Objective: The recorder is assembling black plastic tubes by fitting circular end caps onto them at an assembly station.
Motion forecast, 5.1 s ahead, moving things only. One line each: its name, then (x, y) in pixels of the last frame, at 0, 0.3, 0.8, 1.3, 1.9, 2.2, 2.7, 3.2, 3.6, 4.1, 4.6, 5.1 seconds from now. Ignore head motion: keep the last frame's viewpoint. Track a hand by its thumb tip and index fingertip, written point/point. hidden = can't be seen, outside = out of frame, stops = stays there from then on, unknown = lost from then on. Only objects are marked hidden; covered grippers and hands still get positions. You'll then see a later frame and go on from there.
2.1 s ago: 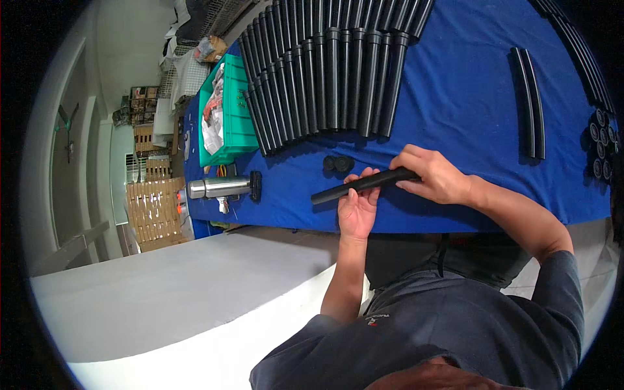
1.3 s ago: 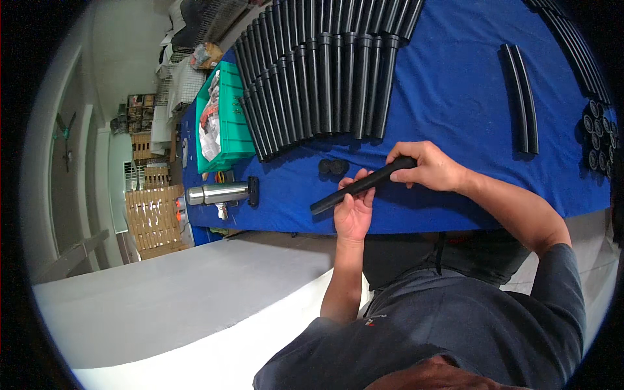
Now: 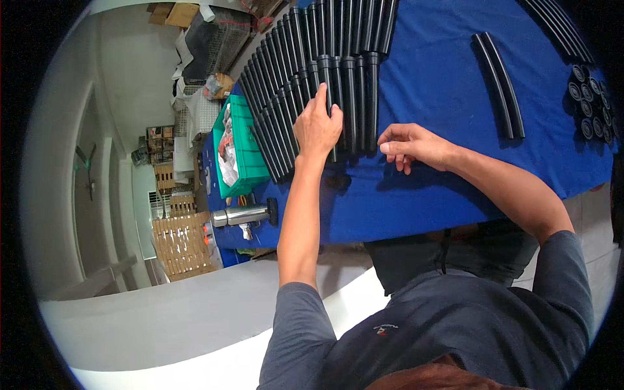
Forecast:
black plastic tube: (496, 85) (496, 85) (496, 85) (496, 85) (462, 90) (407, 71) (398, 169) (395, 174) (395, 174) (395, 174) (406, 162) (371, 204)
round black end cap: (342, 181) (342, 181) (342, 181) (342, 181) (342, 181) (342, 181) (342, 181) (342, 181) (344, 181) (394, 119) (412, 107) (412, 107)
left hand: (335, 105)/(321, 85) (336, 99)/(323, 80) (339, 95)/(319, 80) (479, 90)/(486, 78) (468, 99)/(463, 88) (402, 88)/(405, 67) (384, 189)/(381, 170) (347, 186)/(337, 169) (347, 185)/(342, 168) (400, 124)/(392, 106) (402, 157)/(388, 141) (369, 215)/(364, 202)
right hand: (381, 145)/(381, 146) (380, 149)/(381, 151) (383, 152)/(385, 155) (382, 179)/(374, 167) (386, 181)/(379, 172) (389, 174)/(387, 170) (402, 99)/(397, 96) (404, 101)/(400, 98) (402, 102)/(399, 99) (413, 81)/(411, 81) (415, 83)/(410, 79) (395, 152)/(382, 149)

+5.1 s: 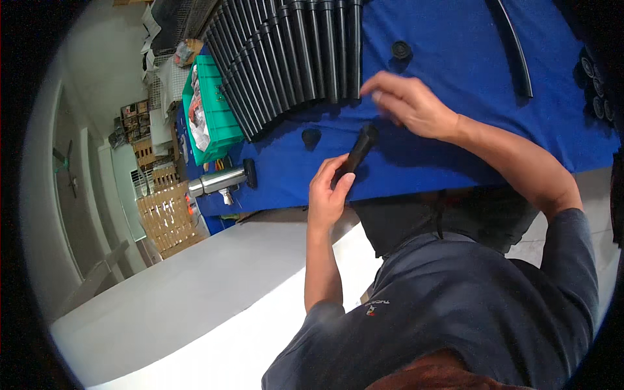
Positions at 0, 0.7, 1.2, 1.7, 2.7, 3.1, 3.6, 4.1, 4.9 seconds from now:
black plastic tube: (353, 160) (376, 178) (375, 180) (357, 169) (340, 172) (371, 179) (372, 183) (360, 149) (337, 141)
left hand: (352, 172)/(346, 158) (367, 196)/(362, 182) (364, 192)/(373, 179) (323, 178)/(328, 164) (324, 175)/(338, 167) (360, 193)/(367, 172) (364, 198)/(370, 177) (346, 161)/(340, 153) (342, 139)/(343, 121)
right hand: (379, 100)/(364, 96) (394, 192)/(362, 189) (391, 188)/(364, 185) (388, 170)/(349, 155) (393, 177)/(369, 178) (391, 175)/(358, 168) (397, 181)/(364, 180) (369, 138)/(363, 137) (390, 66)/(376, 45)

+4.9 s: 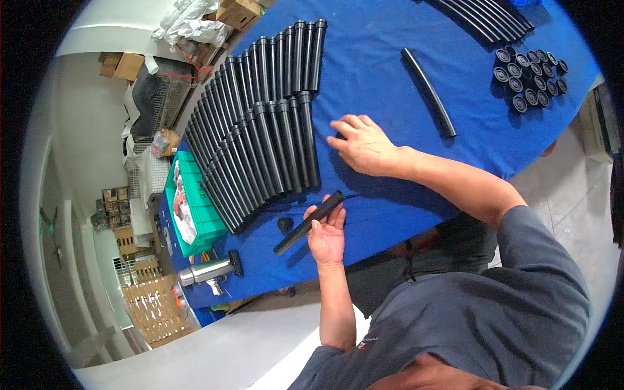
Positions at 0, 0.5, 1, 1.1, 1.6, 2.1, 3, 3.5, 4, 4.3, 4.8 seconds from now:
round black end cap: (341, 136) (343, 134) (341, 165) (339, 177) (340, 192) (343, 194) (340, 189) (338, 197) (341, 193) (344, 195) (338, 199)
left hand: (314, 222)/(312, 206) (313, 221)/(310, 206) (319, 218)/(311, 204) (320, 219)/(311, 206) (316, 220)/(307, 211) (319, 218)/(310, 210) (299, 232)/(299, 214) (302, 228)/(304, 215) (308, 227)/(308, 214) (314, 226)/(310, 215) (307, 229)/(307, 214)
right hand: (343, 151)/(329, 136) (351, 149)/(338, 140) (346, 178)/(334, 162) (351, 187)/(334, 173) (347, 203)/(336, 190) (347, 206)/(335, 193) (336, 206)/(332, 197) (334, 210)/(325, 195) (339, 209)/(334, 197) (340, 210)/(337, 200) (339, 213)/(330, 199)

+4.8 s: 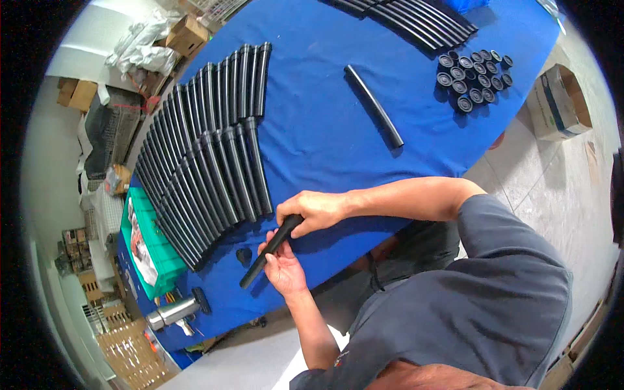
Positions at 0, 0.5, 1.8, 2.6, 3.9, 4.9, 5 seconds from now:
round black end cap: (293, 221) (293, 218) (302, 209) stops
left hand: (266, 256)/(264, 241) (267, 254)/(265, 241) (274, 250)/(268, 237) stops

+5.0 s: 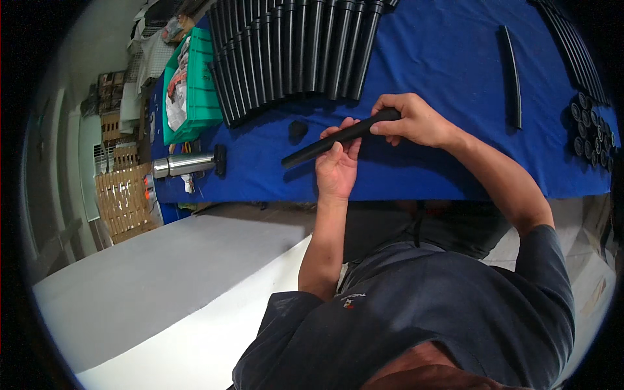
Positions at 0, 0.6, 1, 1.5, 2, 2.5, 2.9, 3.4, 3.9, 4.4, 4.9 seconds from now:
black plastic tube: (339, 136) (335, 138) (336, 135) (335, 135) (333, 138) (335, 136) (367, 133) (355, 54) (350, 47) (359, 46) (359, 46)
round black end cap: (390, 115) (388, 115) (388, 111) (389, 109) (387, 112) (387, 111) (403, 97) (372, 15) outside outside outside
left hand: (339, 143)/(334, 127) (326, 145)/(326, 129) (323, 144)/(327, 129) (324, 143)/(327, 128) (324, 143)/(326, 128) (329, 143)/(327, 129) (363, 153)/(358, 134) (355, 75)/(343, 49) (359, 42)/(354, 21) (369, 39)/(354, 17) (520, 84)/(513, 62)
right hand: (374, 128)/(375, 121) (366, 130)/(369, 123) (365, 129)/(367, 122) (364, 127)/(368, 121) (364, 127)/(365, 122) (368, 126)/(367, 120) (387, 115)/(386, 113) (398, 57)/(386, 69) (391, 63)/(383, 73) (389, 79)/(383, 82) (388, 85)/(380, 82)

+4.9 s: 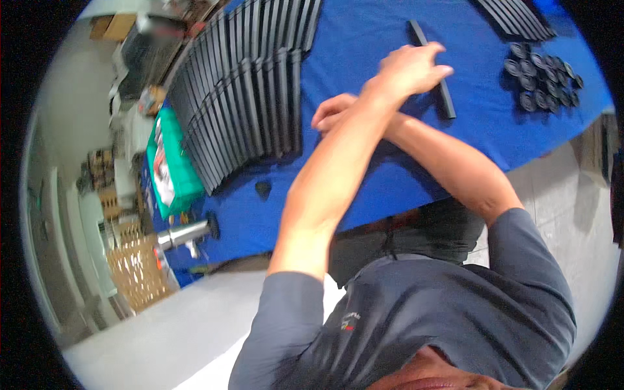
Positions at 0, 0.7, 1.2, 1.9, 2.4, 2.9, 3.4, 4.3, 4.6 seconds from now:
black plastic tube: (435, 68) (310, 201) (313, 196) (310, 191) (306, 193) (305, 190) (269, 211) (306, 194) (303, 196)
left hand: (446, 71)/(434, 51) (305, 198)/(292, 191) (299, 205)/(295, 200) (310, 203)/(299, 188) (307, 205)/(300, 189) (310, 205)/(296, 185) (272, 208)/(267, 197) (311, 201)/(298, 190) (309, 204)/(298, 188)
right hand: (320, 129)/(315, 128) (345, 178)/(310, 175) (340, 190)/(308, 192) (331, 191)/(304, 185) (329, 190)/(304, 185) (322, 192)/(301, 187) (325, 200)/(295, 177) (331, 190)/(303, 187) (328, 188)/(301, 183)

